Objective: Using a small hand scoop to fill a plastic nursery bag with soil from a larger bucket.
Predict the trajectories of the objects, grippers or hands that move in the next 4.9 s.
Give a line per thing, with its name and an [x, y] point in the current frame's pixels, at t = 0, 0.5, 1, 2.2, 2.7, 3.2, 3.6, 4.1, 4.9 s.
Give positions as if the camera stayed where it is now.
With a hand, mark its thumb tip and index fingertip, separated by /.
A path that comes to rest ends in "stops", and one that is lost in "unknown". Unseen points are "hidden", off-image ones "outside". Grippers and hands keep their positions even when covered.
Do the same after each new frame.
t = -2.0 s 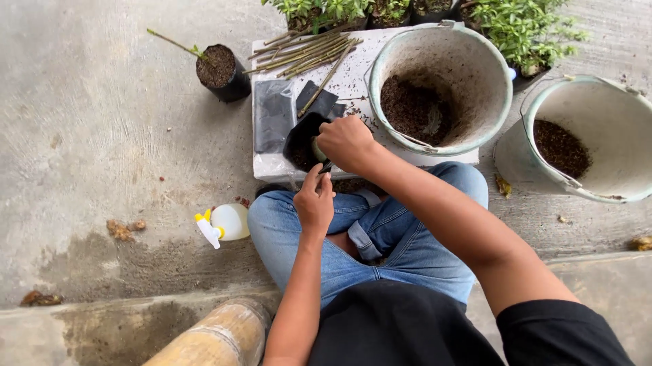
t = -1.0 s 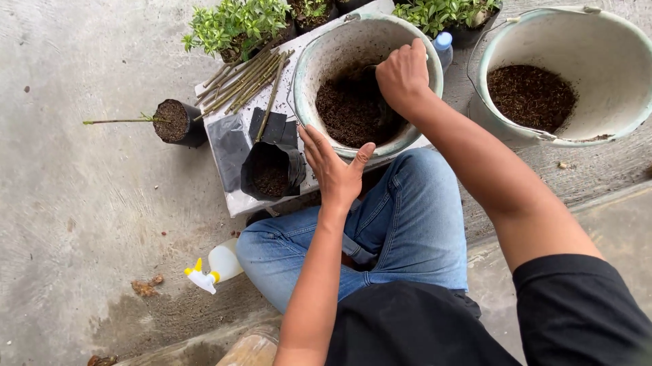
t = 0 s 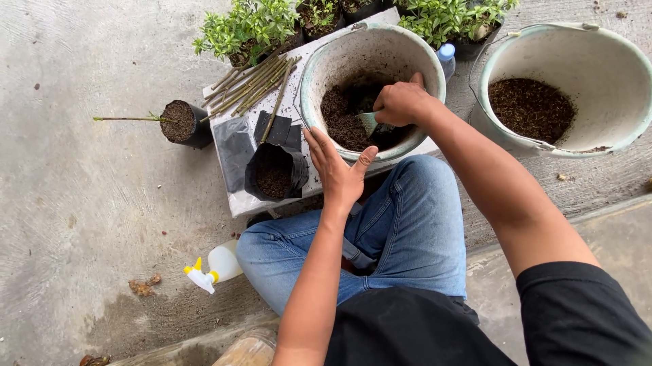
small mint-green hand scoop: [369, 121] [367, 118] [366, 73] [378, 109] [357, 105] [394, 118] [397, 120] [386, 98] [374, 107]
right hand: [376, 115]/[379, 109] [375, 113]/[379, 110] [392, 76]/[403, 79] [411, 105]/[402, 114] [377, 95]/[388, 97] [405, 98]/[416, 98] [407, 92]/[428, 95] [418, 80]/[432, 82] [389, 103]/[389, 100]

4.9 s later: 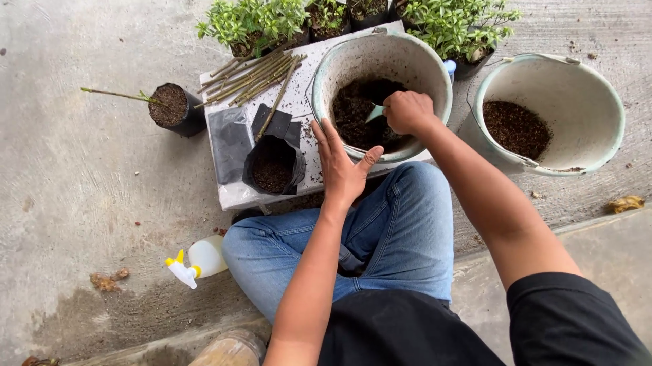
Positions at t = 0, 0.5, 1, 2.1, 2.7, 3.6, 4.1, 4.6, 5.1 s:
small mint-green hand scoop: [375, 112] [398, 101] [375, 114] [279, 152] [283, 181] [286, 175] [283, 157] [281, 143] [300, 123]
left hand: [383, 147]/[322, 116] [371, 151]/[318, 120] [241, 175]/[241, 181] [256, 175]/[259, 189] [254, 175]/[261, 188] [258, 177]/[265, 187] [280, 184]/[290, 199] [281, 184]/[294, 195] [275, 192]/[288, 202]
right hand: [391, 109]/[389, 107] [418, 106]/[418, 99] [399, 125]/[395, 111] [300, 151]/[299, 153] [304, 181]/[303, 185] [304, 170]/[304, 175] [304, 142]/[301, 149] [309, 140]/[309, 140] [334, 119]/[320, 114]

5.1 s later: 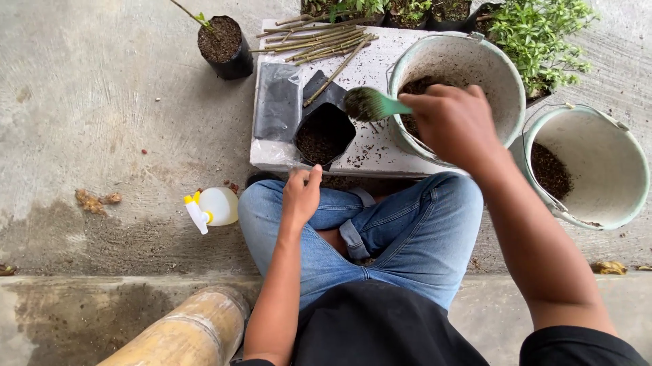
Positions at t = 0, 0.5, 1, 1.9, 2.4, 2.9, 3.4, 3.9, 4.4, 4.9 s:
small mint-green hand scoop: [378, 104] [467, 88] [432, 120] [482, 119] [483, 115] [455, 123] [341, 148] [344, 142] [335, 140] [341, 145]
left hand: [316, 166]/[319, 180] [417, 161]/[383, 126] [448, 161]/[401, 112] [303, 152]/[295, 139] [293, 154]/[286, 144] [302, 145]/[294, 148] [306, 141]/[305, 159] [289, 138]/[301, 149] [285, 137]/[298, 141] [284, 137]/[299, 140]
right hand: [416, 110]/[402, 102] [484, 103]/[491, 99] [455, 117]/[449, 120] [512, 135]/[508, 123] [503, 130]/[501, 120] [479, 136]/[473, 124] [364, 155]/[358, 146] [373, 150]/[369, 146] [358, 141]/[347, 142] [364, 142]/[353, 147]

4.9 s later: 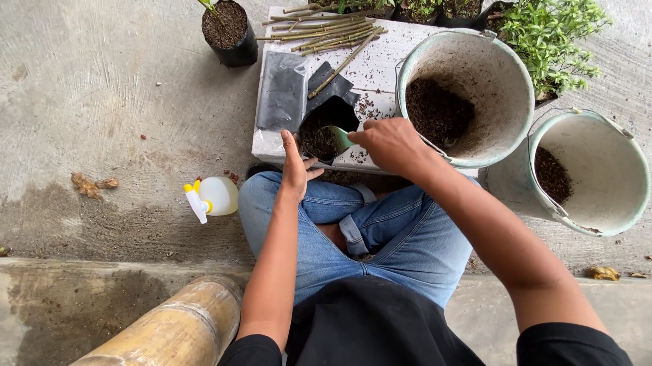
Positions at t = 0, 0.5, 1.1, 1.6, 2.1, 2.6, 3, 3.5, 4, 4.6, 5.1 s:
small mint-green hand scoop: [340, 138] [338, 113] [343, 104] [341, 116] [341, 122] [335, 118] [335, 125] [347, 145] [350, 129] [355, 122] [337, 130]
left hand: [283, 125]/[297, 130] [289, 130]/[299, 135] [291, 133]/[298, 139] [292, 130]/[301, 135] [290, 131]/[302, 133] [289, 131]/[300, 135] [288, 135]/[305, 147] stops
right hand: [365, 136]/[353, 141] [375, 116]/[355, 118] [373, 126]/[363, 118] [368, 136]/[361, 131] [372, 136]/[357, 132] [374, 126]/[359, 125] [380, 116]/[371, 121] [377, 130]/[372, 131] [387, 122]/[381, 125] [398, 120]/[392, 118] [369, 144]/[354, 127]

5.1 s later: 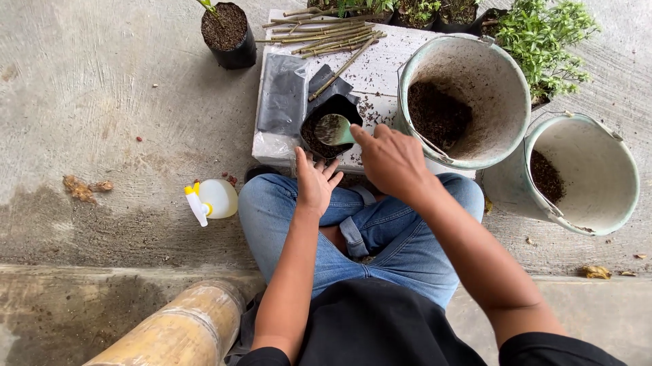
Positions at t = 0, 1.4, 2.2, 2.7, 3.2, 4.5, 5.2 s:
left hand: [293, 139]/[308, 148] [296, 139]/[309, 148] [293, 138]/[304, 147] [287, 141]/[301, 148] [283, 139]/[297, 141] [290, 138]/[309, 143] [294, 147]/[317, 140]
right hand: [371, 143]/[355, 127] [364, 142]/[353, 133] [352, 144]/[344, 140] [355, 130]/[341, 126] [348, 130]/[345, 135] [357, 120]/[364, 125] [368, 114]/[378, 119]

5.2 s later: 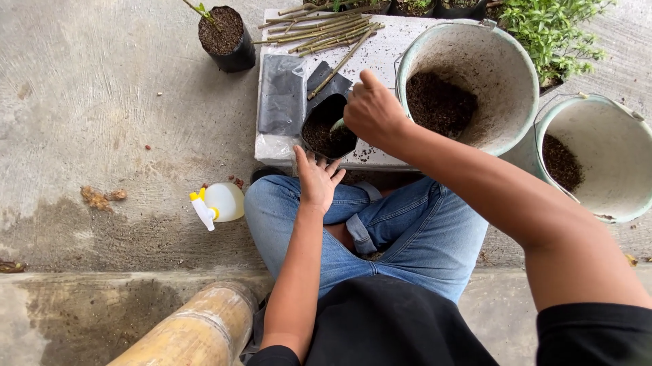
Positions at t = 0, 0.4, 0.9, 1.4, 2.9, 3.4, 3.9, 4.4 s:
small mint-green hand scoop: [338, 126] [337, 119] [337, 113] [333, 111] [326, 127] [337, 120] [341, 128] [336, 135]
left hand: [294, 150]/[318, 140] [294, 150]/[317, 142] [291, 140]/[309, 147] [291, 143]/[310, 149] [289, 141]/[309, 147] [286, 140]/[308, 145] [278, 141]/[288, 142] [300, 119]/[284, 106]
right hand: [367, 111]/[377, 116] [364, 105]/[376, 113] [366, 109]/[368, 113] [370, 104]/[373, 106] [360, 119]/[364, 132] [371, 123]/[374, 131] [384, 146]/[365, 124] [363, 154]/[349, 141]

